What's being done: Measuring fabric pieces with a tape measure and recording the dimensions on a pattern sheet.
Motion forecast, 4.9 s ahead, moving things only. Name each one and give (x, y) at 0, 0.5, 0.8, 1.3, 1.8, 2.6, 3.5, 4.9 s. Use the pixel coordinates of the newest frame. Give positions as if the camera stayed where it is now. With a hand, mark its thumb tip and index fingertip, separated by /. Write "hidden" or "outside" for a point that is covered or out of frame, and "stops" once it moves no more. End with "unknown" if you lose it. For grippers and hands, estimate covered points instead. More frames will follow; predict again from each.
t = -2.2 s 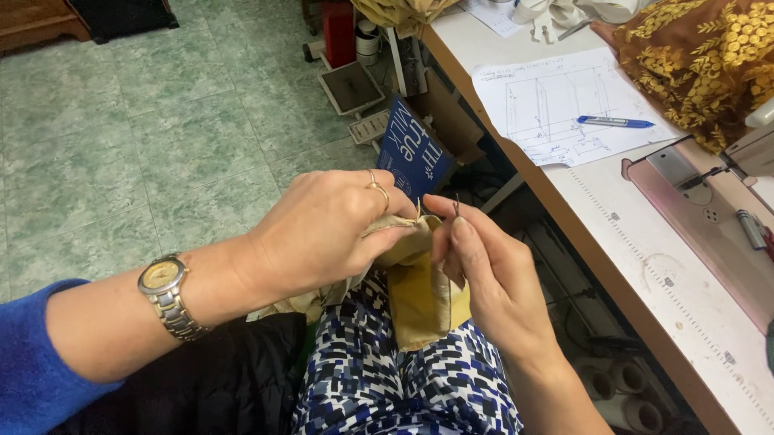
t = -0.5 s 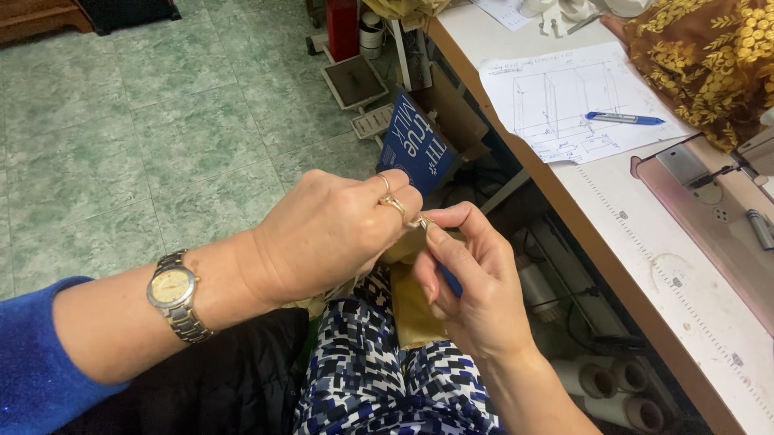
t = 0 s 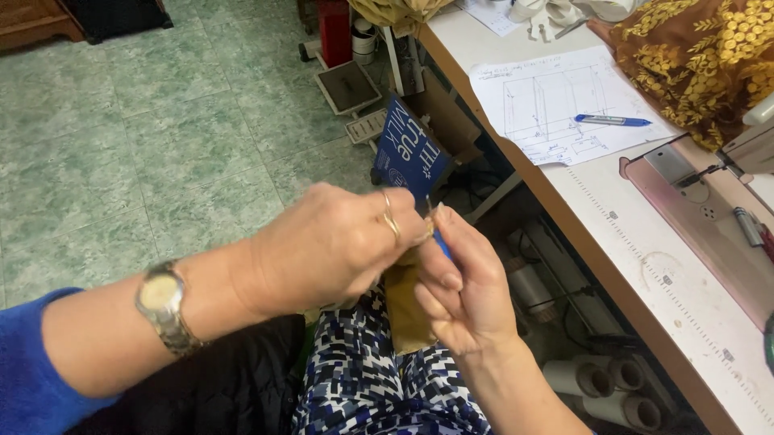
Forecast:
long pale yellow fabric strip: (362, 270) (365, 261) (363, 261) (362, 262) (363, 263) (367, 266) (371, 259) (324, 159)
yellow hemmed fabric piece: (406, 308) (420, 291) (412, 297) (410, 298) (411, 299) (412, 298) (444, 278) (537, 265)
blue seam ripper: (440, 239) (469, 256) (454, 280) (452, 276) (449, 274) (457, 272) hidden (674, 250)
left hand: (402, 231)/(397, 243) (415, 216)/(417, 210) (413, 214)/(415, 210) (413, 214)/(415, 208) (412, 216)/(417, 207) (409, 217)/(402, 216) (411, 224)/(416, 213) (237, 92)/(244, 105)
right hand: (443, 212)/(428, 230) (458, 216)/(432, 194) (437, 233)/(416, 203) (437, 230)/(414, 203) (435, 229)/(416, 207) (439, 230)/(429, 221) (675, 216)/(672, 208) (696, 213)/(735, 249)

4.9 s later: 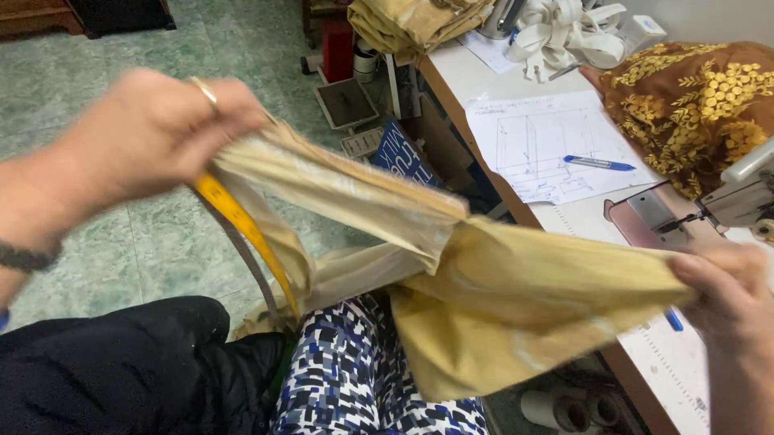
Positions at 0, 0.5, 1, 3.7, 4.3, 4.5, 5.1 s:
long pale yellow fabric strip: (327, 187) (300, 159) (283, 140) (252, 131) (331, 275) (305, 289) (325, 221)
yellow hemmed fabric piece: (526, 302) (489, 294) (375, 262) (394, 292) (434, 330) (440, 344) (395, 353)
yellow and pink tape measure: (242, 230) (222, 176) (208, 141) (203, 175) (275, 290) (271, 279) (259, 243)
right hand: (678, 265)/(714, 303) (522, 242)/(522, 243) (361, 236)/(362, 240) (381, 217)/(373, 218) (422, 228)/(429, 249) (419, 266)/(446, 290) (381, 322)/(393, 322)

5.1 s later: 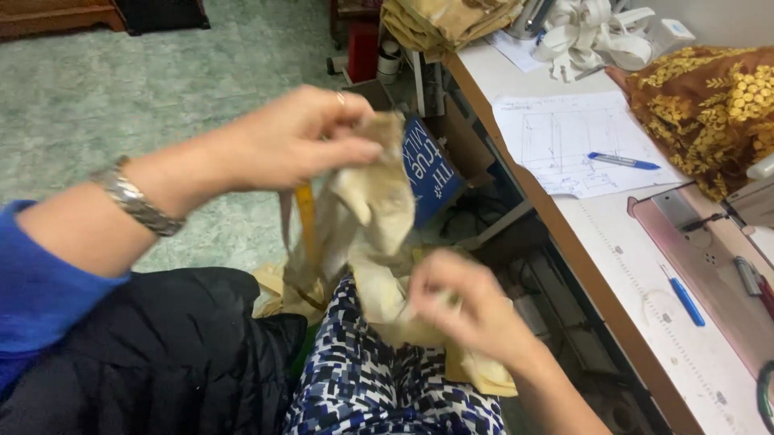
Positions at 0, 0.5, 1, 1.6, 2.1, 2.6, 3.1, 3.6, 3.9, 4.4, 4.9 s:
long pale yellow fabric strip: (363, 205) (380, 231) (378, 220) (359, 235) (355, 243) (222, 182) (323, 199) (403, 225) (409, 225) (403, 249) (408, 246)
yellow and pink tape measure: (302, 224) (324, 234) (333, 233) (332, 218) (376, 208) (383, 178) (334, 221) (458, 200) (465, 169) (433, 224) (421, 218)
left hand: (378, 155)/(364, 171) (404, 177)/(391, 184) (399, 148)/(389, 164) (388, 161)/(380, 178) (386, 175)/(379, 199) (161, 44)/(151, 62) (368, 107)/(362, 130) (412, 147)/(392, 178) (417, 157)/(412, 179) (431, 184)/(439, 190) (438, 180)/(439, 190)
right hand: (411, 303)/(422, 305) (421, 185)/(415, 183) (399, 210)/(395, 201) (375, 218)/(367, 200) (400, 213)/(385, 224) (613, 294)/(604, 298) (436, 274)/(422, 277) (522, 216)/(505, 205) (540, 208)/(523, 193) (457, 204)/(445, 195) (450, 198)/(449, 165)

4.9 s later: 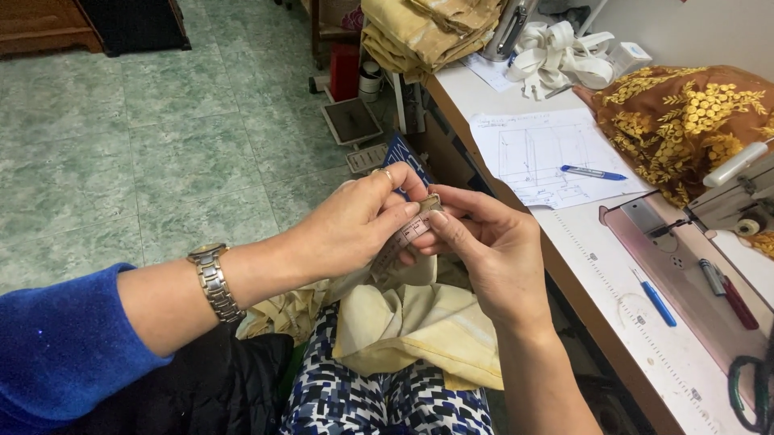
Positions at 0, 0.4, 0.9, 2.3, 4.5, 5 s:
long pale yellow fabric strip: (393, 266) (395, 266) (397, 255) (527, 251) (490, 243) (481, 240)
yellow and pink tape measure: (405, 238) (404, 237) (405, 235) (539, 221) (504, 216) (501, 218)
left hand: (420, 202)/(421, 211) (416, 202)/(423, 213) (429, 208)/(418, 219) (346, 216)/(332, 220) (332, 194)/(313, 184) (333, 191)/(324, 170)
right hand: (432, 219)/(430, 187) (433, 218)/(429, 197) (442, 208)/(441, 201) outside/(753, 223) unknown

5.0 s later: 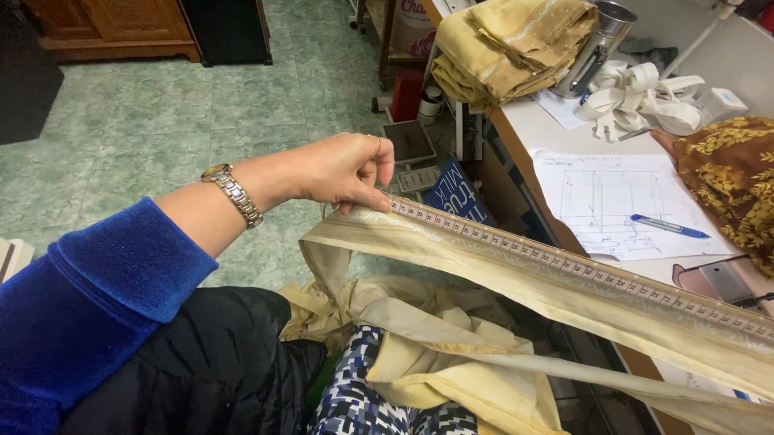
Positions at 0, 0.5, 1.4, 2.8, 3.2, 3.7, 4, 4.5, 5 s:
long pale yellow fabric strip: (532, 280) (521, 295) (441, 303) (482, 257) (500, 263) (523, 266) (529, 263) (538, 263) (532, 267)
yellow and pink tape measure: (556, 261) (515, 270) (451, 268) (496, 239) (514, 243) (542, 249) (555, 249) (552, 243) (549, 252)
left hand: (389, 211)/(383, 190) (393, 206)/(385, 207) (431, 279)/(422, 280) (410, 165)/(387, 183) (398, 189)/(387, 194) (390, 180)/(392, 173) (394, 191)/(396, 175) (392, 183)/(388, 178) (382, 197)/(375, 188)

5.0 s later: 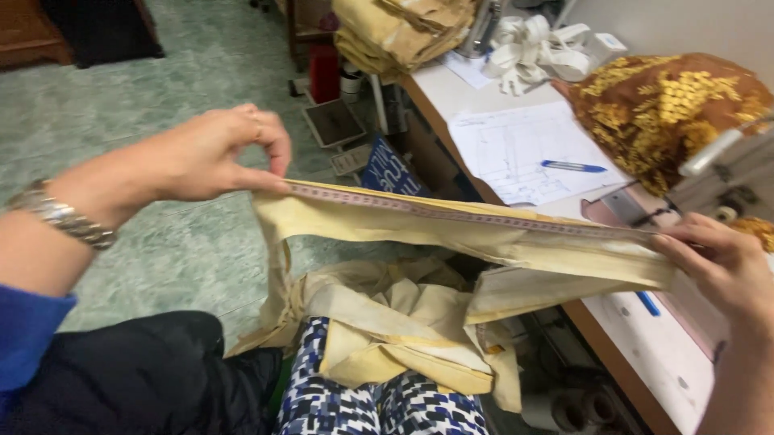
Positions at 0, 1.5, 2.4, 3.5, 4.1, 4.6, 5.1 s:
long pale yellow fabric strip: (453, 232) (432, 248) (332, 273) (424, 250) (450, 241) (460, 229) (464, 229)
yellow and pink tape measure: (466, 215) (440, 229) (364, 227) (421, 221) (457, 213) (470, 209) (474, 205)
left hand: (287, 190)/(278, 183) (284, 178)/(284, 183) (354, 233)/(342, 239) (294, 257)/(296, 257) (281, 206)/(255, 232) (267, 177)/(268, 190) (272, 164)/(246, 168)
right hand: (658, 241)/(652, 241) (623, 264)/(616, 265) (369, 241)/(362, 240) (576, 229)/(564, 226) unknown

